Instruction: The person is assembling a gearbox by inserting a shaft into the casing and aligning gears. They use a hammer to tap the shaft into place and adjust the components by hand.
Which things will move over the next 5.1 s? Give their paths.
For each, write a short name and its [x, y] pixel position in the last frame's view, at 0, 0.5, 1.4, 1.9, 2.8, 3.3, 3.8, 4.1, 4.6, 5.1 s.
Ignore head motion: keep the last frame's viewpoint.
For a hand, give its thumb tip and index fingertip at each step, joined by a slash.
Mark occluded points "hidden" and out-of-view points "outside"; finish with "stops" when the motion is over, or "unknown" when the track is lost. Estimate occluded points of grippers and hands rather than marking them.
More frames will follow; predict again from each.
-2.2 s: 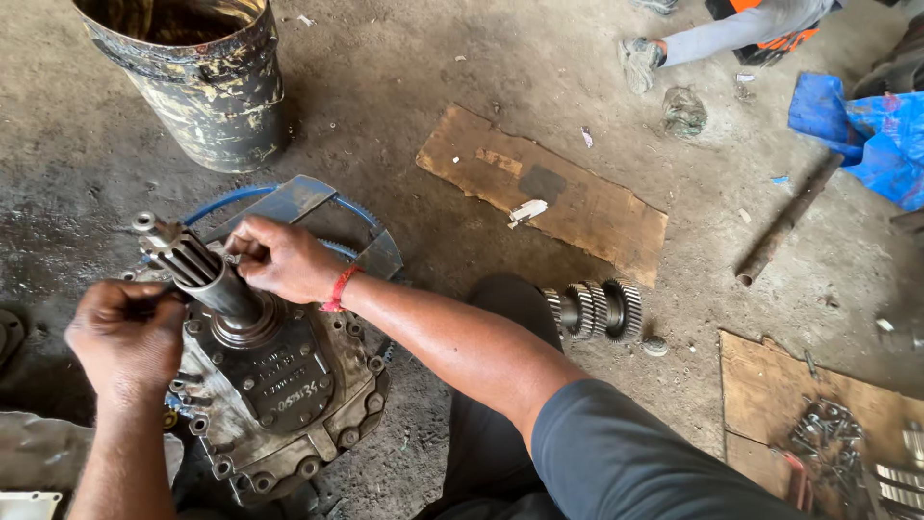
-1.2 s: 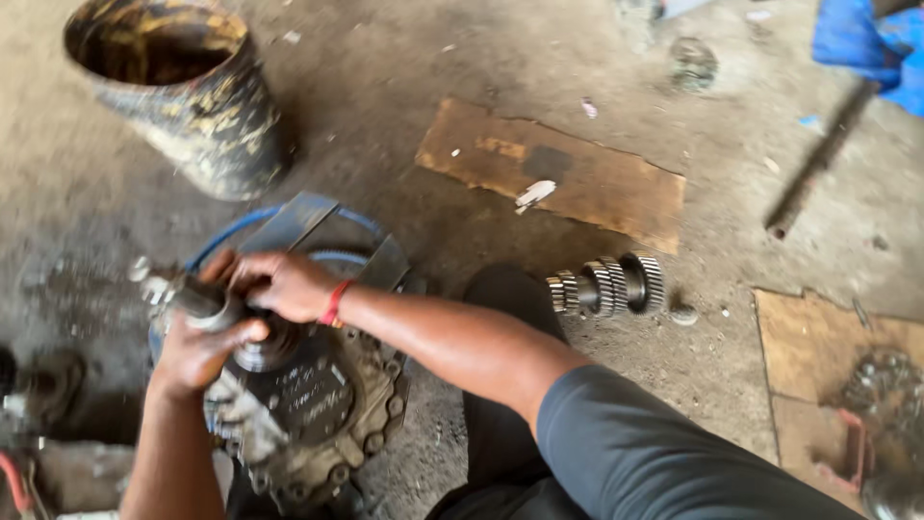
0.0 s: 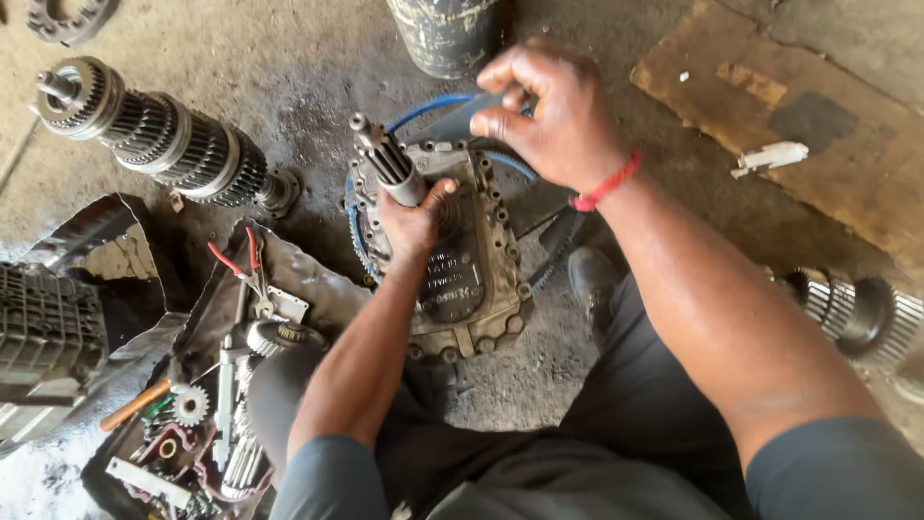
left hand: [449, 173]/[403, 161] [455, 186]/[409, 167] [474, 194]/[426, 174] [457, 210]/[428, 187] [463, 186]/[402, 184] [458, 180]/[419, 177] [464, 190]/[416, 171] [472, 187]/[455, 173] [465, 172]/[437, 162] [452, 157]/[424, 142]
right hand: [470, 117]/[485, 81] [487, 139]/[491, 75] [483, 169]/[477, 116] [489, 168]/[485, 125] [476, 187]/[469, 152] [489, 195]/[482, 157] [487, 184]/[476, 148] [488, 194]/[480, 158] [477, 198]/[466, 169] [467, 179]/[434, 118]

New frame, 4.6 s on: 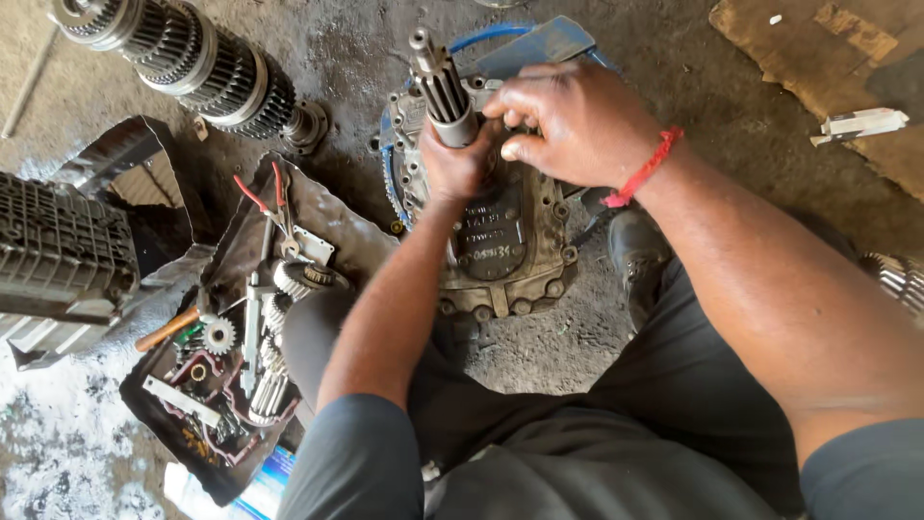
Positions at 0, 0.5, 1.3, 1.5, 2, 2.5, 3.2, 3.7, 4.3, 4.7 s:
dark grey sandpaper piece: hidden hidden hidden [481, 133] [473, 137] [471, 109] [471, 121] [531, 162] [590, 48] [519, 62]
left hand: [492, 120]/[462, 107] [479, 102]/[450, 84] [501, 136]/[492, 100] [502, 116]/[430, 119] [496, 127]/[414, 130] [479, 106]/[449, 88] [494, 136]/[431, 113] [527, 176]/[534, 154] [512, 130]/[431, 88] [512, 166]/[462, 113]
right hand: [509, 145]/[498, 112] [495, 126]/[464, 54] [413, 79]/[417, 45] [408, 73]/[414, 44] [404, 74]/[411, 42] [407, 61]/[412, 23] [417, 68]/[415, 28] [551, 187]/[521, 156] [609, 60]/[602, 3] [513, 80]/[504, 51]

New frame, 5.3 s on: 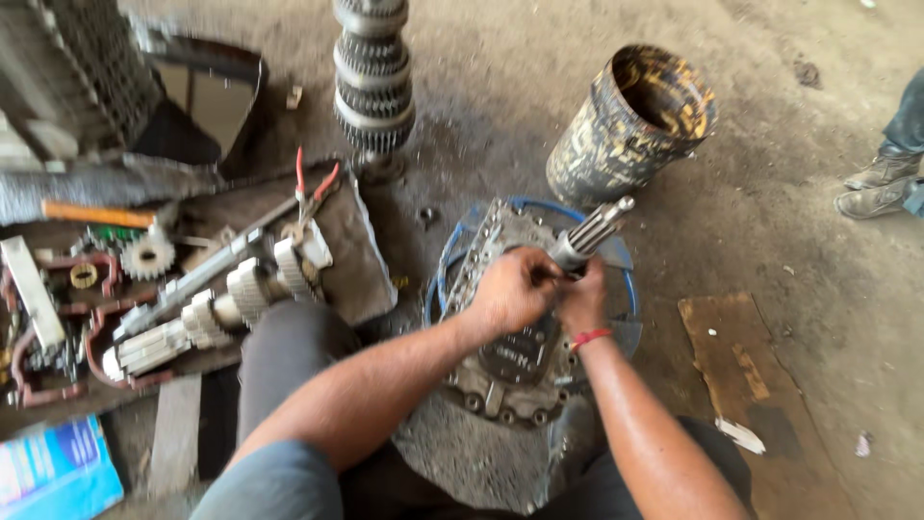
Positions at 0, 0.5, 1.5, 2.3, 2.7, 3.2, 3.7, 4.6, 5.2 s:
dark grey sandpaper piece: [566, 272] hidden hidden [553, 297] [553, 295] [552, 292] [556, 287] [546, 284] [545, 264]
left hand: [549, 283]/[553, 274] [655, 263]/[642, 246] [662, 276]/[665, 254] [654, 244]/[644, 241] [654, 244]/[644, 241] [657, 245]/[646, 241] [658, 239]/[647, 234] [653, 242]/[642, 233] [564, 290]/[555, 260]
right hand: [550, 268]/[567, 251] [551, 271]/[568, 241] [521, 264]/[529, 246] [542, 307]/[542, 289] [528, 285]/[540, 269] [534, 282]/[561, 270] [528, 278]/[549, 262] [525, 280]/[538, 265] [524, 257]/[542, 245]

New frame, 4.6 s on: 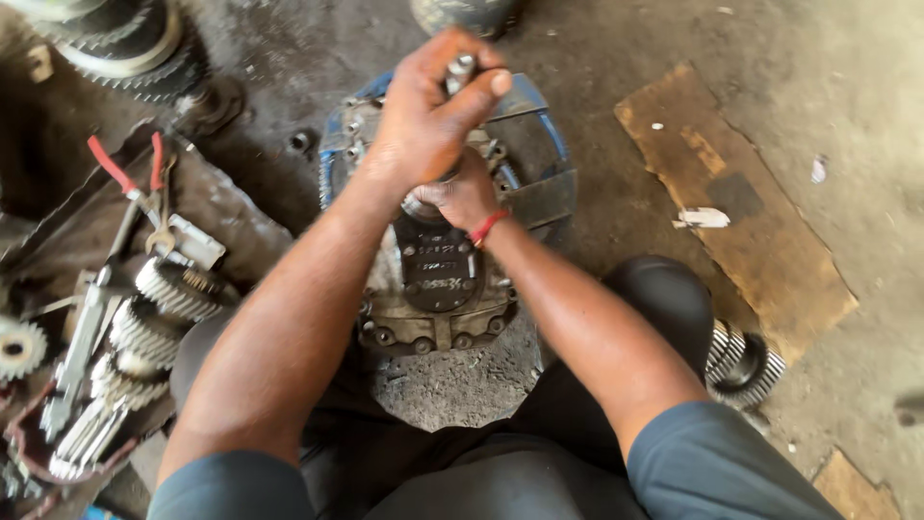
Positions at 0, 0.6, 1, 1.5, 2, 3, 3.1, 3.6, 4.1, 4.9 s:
dark grey sandpaper piece: [440, 178] [426, 157] [413, 164] [402, 157] hidden hidden hidden hidden hidden [341, 145]
left hand: [501, 86]/[486, 79] [449, 184]/[424, 153] [440, 178]/[410, 145] [416, 172]/[403, 147] [396, 138]/[366, 115] [378, 166]/[374, 137] [358, 129]/[337, 125] [386, 138]/[375, 123] [373, 170]/[365, 137] [377, 143]/[326, 131]
right hand: [414, 187]/[423, 160] [407, 156]/[423, 130] [413, 160]/[419, 114] [488, 223]/[463, 168] [482, 214]/[461, 159] [477, 212]/[468, 172] [471, 204]/[463, 168] [468, 201]/[458, 173] [463, 210]/[451, 166] [450, 216]/[441, 182]

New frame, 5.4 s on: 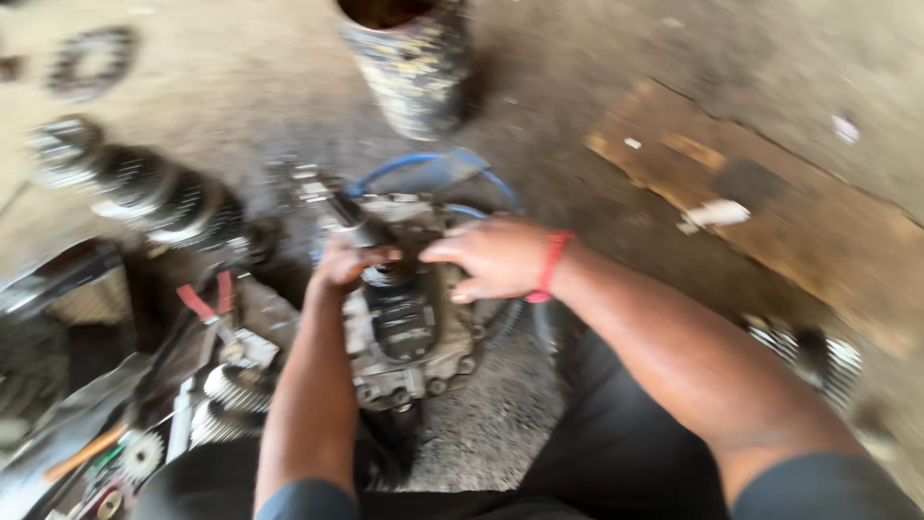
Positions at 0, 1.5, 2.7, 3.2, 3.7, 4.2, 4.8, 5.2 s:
left hand: [383, 257]/[384, 245] [400, 238]/[365, 237] [404, 210]/[372, 217] [422, 236]/[402, 237] [408, 227]/[389, 217] [393, 220]/[367, 222] [406, 235]/[386, 223] [407, 231]/[379, 231]
right hand: [462, 300]/[428, 259] [470, 301]/[436, 257] [475, 298]/[443, 259] [479, 298]/[449, 254] [475, 297]/[441, 252] [473, 301]/[440, 255] [479, 310]/[445, 264] [474, 307]/[441, 263]

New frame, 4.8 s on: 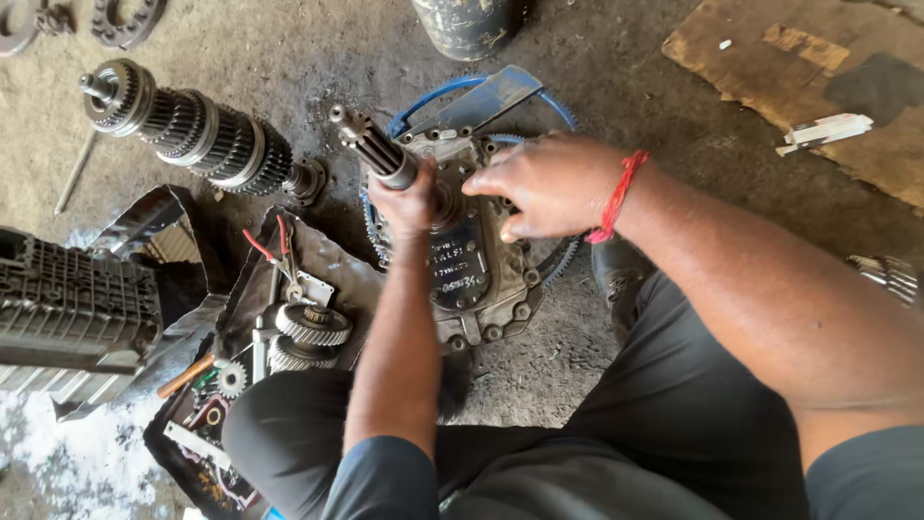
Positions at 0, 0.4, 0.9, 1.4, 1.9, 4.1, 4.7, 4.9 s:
left hand: [429, 163]/[407, 152] [430, 159]/[400, 161] [445, 170]/[419, 155] [439, 201]/[431, 176] [437, 172]/[416, 163] [438, 151]/[403, 153] [409, 158]/[385, 159] [424, 172]/[390, 166]
right hand: [509, 235]/[472, 187] [503, 232]/[466, 186] [494, 229]/[458, 179] [489, 221]/[461, 187] [482, 226]/[445, 181] unknown

